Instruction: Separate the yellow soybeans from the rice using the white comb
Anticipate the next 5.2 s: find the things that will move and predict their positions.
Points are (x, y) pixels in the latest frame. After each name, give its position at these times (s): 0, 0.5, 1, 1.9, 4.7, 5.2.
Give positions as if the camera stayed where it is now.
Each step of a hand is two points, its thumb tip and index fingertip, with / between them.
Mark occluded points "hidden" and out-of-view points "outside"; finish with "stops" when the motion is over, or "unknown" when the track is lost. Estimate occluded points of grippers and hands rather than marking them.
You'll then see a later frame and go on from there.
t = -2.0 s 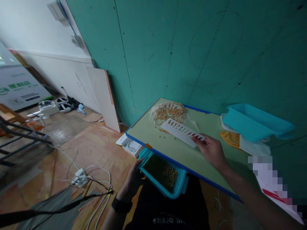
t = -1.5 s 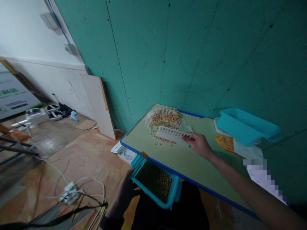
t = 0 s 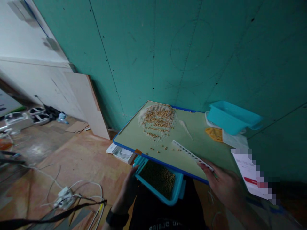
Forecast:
white slotted plastic comb: (192, 156) (186, 164) (177, 154) (163, 155) (152, 136) (152, 139)
teal container with green beans and soybeans: (159, 179) (156, 179) (153, 177) (150, 175) (148, 175) (147, 175)
left hand: (139, 164)/(146, 165) (135, 165)/(142, 168) (131, 165)/(138, 167) (127, 166)/(132, 164) (125, 166)/(133, 166) (123, 165)/(131, 165)
right hand: (203, 165)/(196, 164) (197, 173)/(187, 168) (186, 160)/(180, 158) (174, 161)/(167, 158) (157, 134)/(159, 137) (157, 137)/(160, 141)

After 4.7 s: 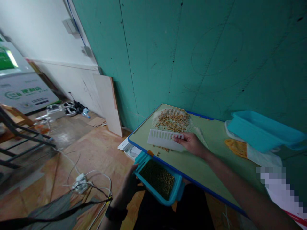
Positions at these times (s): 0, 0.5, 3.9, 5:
white slotted plastic comb: (166, 139) (166, 142) (187, 164) (197, 160)
right hand: (171, 139)/(172, 142) (172, 141)/(174, 145) (199, 169)/(192, 167) (208, 165)/(201, 165)

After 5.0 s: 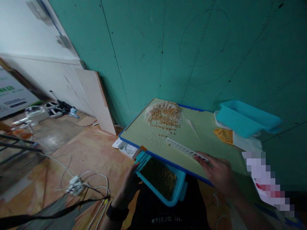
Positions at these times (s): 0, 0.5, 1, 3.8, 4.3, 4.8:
white slotted plastic comb: (187, 151) (183, 170) (179, 162) (161, 125) (157, 125) (154, 134)
teal container with green beans and soybeans: hidden hidden hidden (153, 176) (149, 172) (147, 170)
right hand: (197, 155)/(191, 156) (199, 174)/(188, 172) (191, 167)/(183, 165) (167, 122)/(170, 124) (162, 123)/(164, 124) (160, 133)/(165, 136)

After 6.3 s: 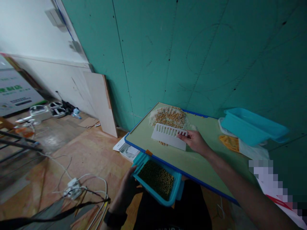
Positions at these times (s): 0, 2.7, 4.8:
white slotted plastic comb: (170, 136) (180, 127) (177, 132)
teal container with green beans and soybeans: (157, 179) (160, 182) (161, 184)
left hand: (135, 168)/(141, 168) (139, 167)/(145, 168) (141, 179)/(145, 172)
right hand: (175, 135)/(179, 139) (185, 125)/(187, 128) (181, 128)/(185, 131)

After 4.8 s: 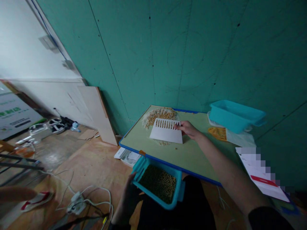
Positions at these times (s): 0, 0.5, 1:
white slotted plastic comb: (167, 130) (165, 134) (165, 137)
right hand: (169, 126)/(175, 128) (169, 130)/(173, 131) (168, 133)/(171, 133)

